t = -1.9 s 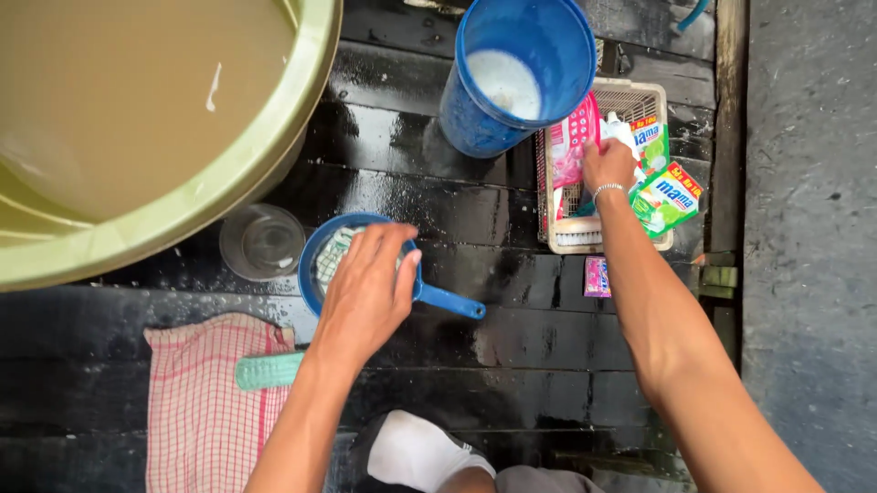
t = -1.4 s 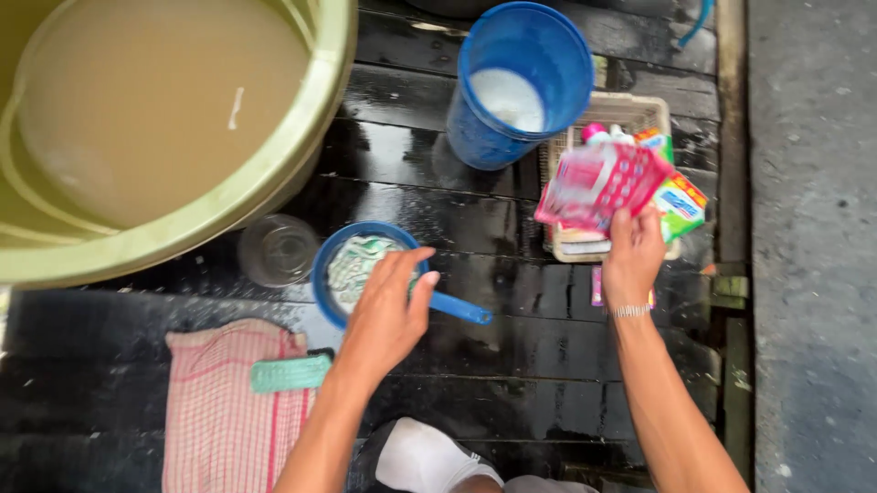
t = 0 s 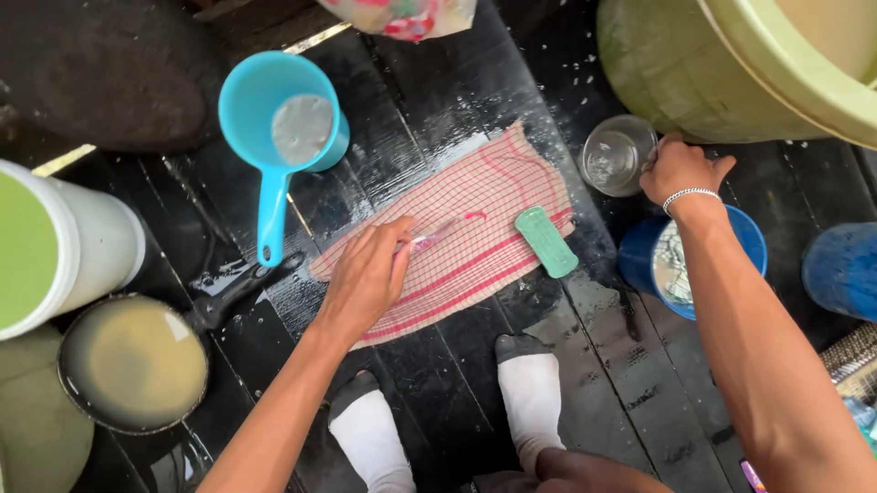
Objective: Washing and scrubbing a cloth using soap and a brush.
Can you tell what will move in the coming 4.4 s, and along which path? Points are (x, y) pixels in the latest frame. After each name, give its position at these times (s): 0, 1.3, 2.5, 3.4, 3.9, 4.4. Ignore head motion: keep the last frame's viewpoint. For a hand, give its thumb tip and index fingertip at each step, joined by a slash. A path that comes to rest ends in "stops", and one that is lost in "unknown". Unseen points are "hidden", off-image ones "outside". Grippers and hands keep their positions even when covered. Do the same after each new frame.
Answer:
pink detergent pouch: (432, 234) (446, 238) (444, 240) (444, 240) (424, 223) (464, 209)
clear plastic cup: (618, 156) (534, 192) (463, 181) (505, 153) hidden hidden
left hand: (410, 250)/(409, 228) (415, 244)/(428, 229) (427, 241)/(433, 226) (431, 235)/(431, 225) (431, 251)/(439, 236) (445, 250)/(451, 233)
right hand: (651, 171)/(660, 161) (558, 211)/(566, 211) (493, 224)/(524, 204) (530, 204)/(562, 185) unknown

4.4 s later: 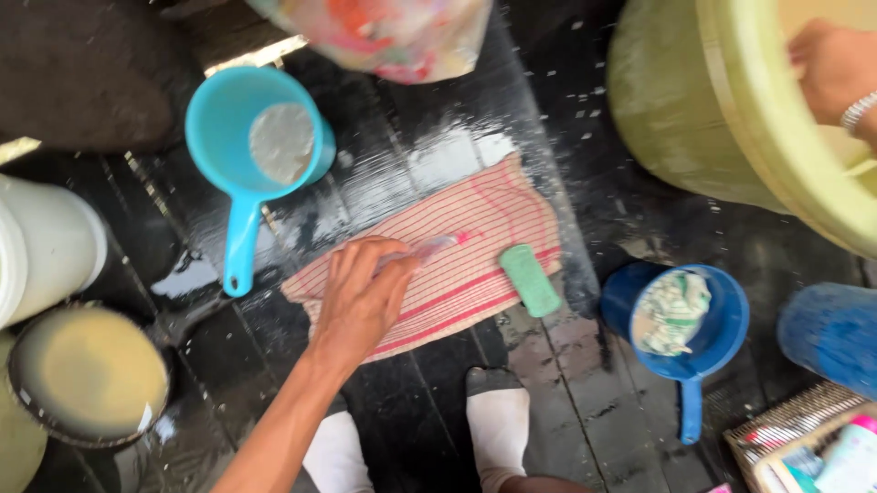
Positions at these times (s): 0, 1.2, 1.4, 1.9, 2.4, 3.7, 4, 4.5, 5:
pink detergent pouch: (428, 248) (493, 258) (479, 246) hidden hidden (457, 232) (441, 252) (472, 226) (422, 235)
clear plastic cup: hidden (542, 189) (536, 200) (529, 210) (531, 210) (543, 200) stops
left hand: (411, 281)/(417, 265) (471, 260)/(474, 249) (467, 262)/(468, 253) (467, 261)/(466, 252) (466, 257)/(465, 250) (437, 240)/(443, 230) (421, 222)/(427, 212) (408, 230)/(401, 215) (389, 206)/(410, 197)
right hand: (817, 68)/(830, 63) (595, 222)/(601, 209) (588, 233)/(608, 213) (561, 251)/(597, 227) (563, 250)/(597, 227) (444, 252)/(445, 194) (432, 232)/(436, 223) (498, 213)/(499, 213) (448, 226)/(456, 230)

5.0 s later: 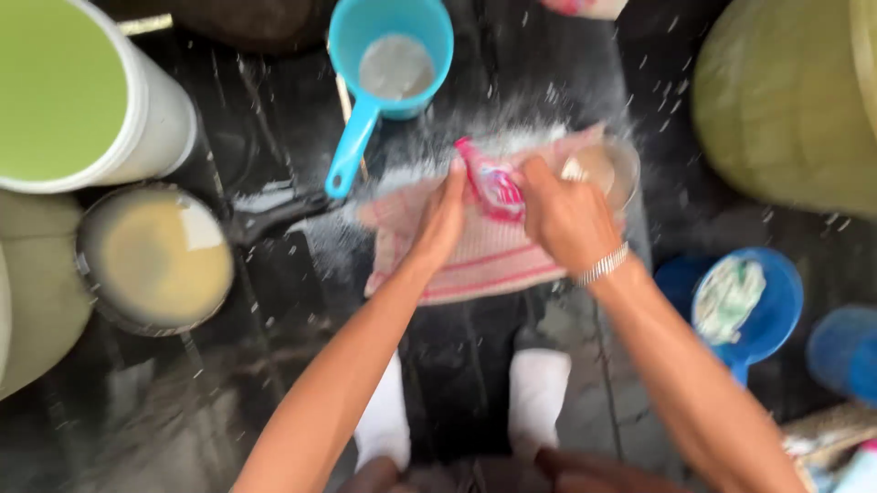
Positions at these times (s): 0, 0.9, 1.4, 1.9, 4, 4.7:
pink detergent pouch: (495, 183) (481, 217) (462, 244) (462, 239) (360, 42) (574, 58)
left hand: (448, 169)/(459, 172) (453, 189)/(463, 198) (434, 221)/(437, 228) (426, 219)/(434, 222) unknown
right hand: (520, 178)/(529, 182) (510, 209)/(511, 216) (491, 238)/(481, 246) (485, 238)/(488, 239) (402, 63)/(395, 41) (606, 108)/(610, 92)

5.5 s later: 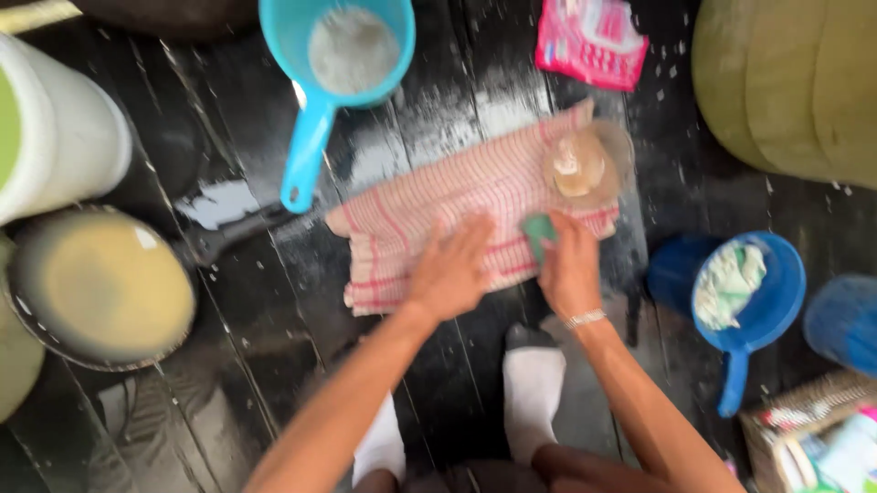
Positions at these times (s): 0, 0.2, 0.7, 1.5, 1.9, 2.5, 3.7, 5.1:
clear plastic cup: (588, 163) (588, 163) (606, 137) (687, 169) stops
green scrub brush: (541, 236) (554, 231) (554, 234) (557, 202) (535, 160) (576, 147) (571, 97) (417, 224)
left hand: (485, 264)/(486, 210) (493, 248)/(489, 198) (495, 248)/(480, 194) (418, 241)/(393, 199) (395, 247)/(360, 203) (396, 252)/(360, 207) (340, 206)/(336, 212) (351, 192)/(344, 197)
right hand: (549, 246)/(549, 212) (540, 251)/(567, 207) (613, 169)/(608, 154) (532, 215)/(549, 175) (517, 178)/(526, 154) (544, 165)/(551, 145) (540, 131)/(553, 109) (431, 227)/(439, 212)

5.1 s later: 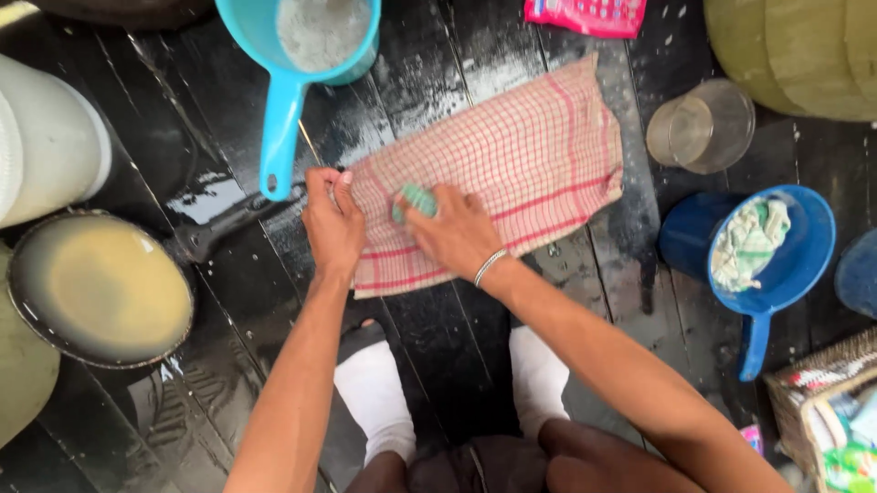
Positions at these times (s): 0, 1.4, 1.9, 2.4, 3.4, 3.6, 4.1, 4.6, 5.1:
green scrub brush: (415, 204) (412, 230) (429, 233) (533, 171) (544, 121) (591, 86) (601, 91) (579, 161) (525, 170)
left hand: (343, 175)/(337, 181) (355, 209)/(351, 210) (351, 213)/(343, 214) (345, 215)/(338, 213) (352, 222)/(342, 221) (354, 224)/(344, 222) (352, 222)/(343, 222) (345, 219)/(335, 216) (350, 225)/(340, 220)
right hand: (429, 207)/(438, 191) (426, 250)/(419, 227) (451, 252)/(439, 232) (518, 197)/(526, 180) (533, 138)/(553, 126) (561, 115)/(572, 92) (569, 118)/(584, 86) (554, 183)/(565, 159) (513, 191)/(529, 182)

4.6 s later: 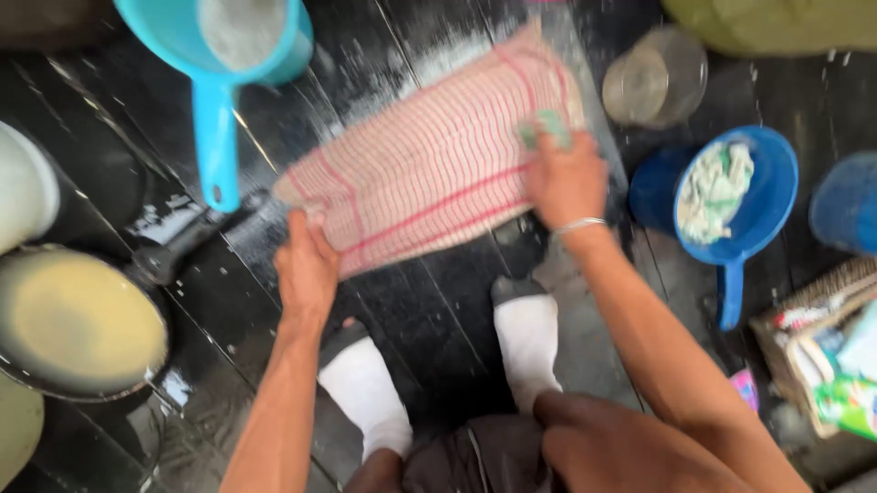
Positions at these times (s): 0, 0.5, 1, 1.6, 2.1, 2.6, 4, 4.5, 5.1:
green scrub brush: (544, 133) (492, 149) (408, 210) (414, 174) (377, 158) (532, 42) (487, 157) (403, 218) (447, 193)
left hand: (319, 219)/(309, 217) (326, 226)/(315, 222) (335, 227)/(322, 220) (331, 227)/(318, 224) (326, 227)/(320, 231) (330, 233)/(323, 234) (318, 224)/(309, 221) (323, 220)/(320, 218) (318, 220)/(311, 214)
right hand: (522, 159)/(530, 133) (482, 172)/(497, 161) (419, 235)/(403, 213) (419, 177)/(442, 174) (384, 166)/(391, 153) (509, 83)/(516, 53) (487, 177)/(480, 147) (412, 241)/(399, 216) (454, 218)/(445, 191)

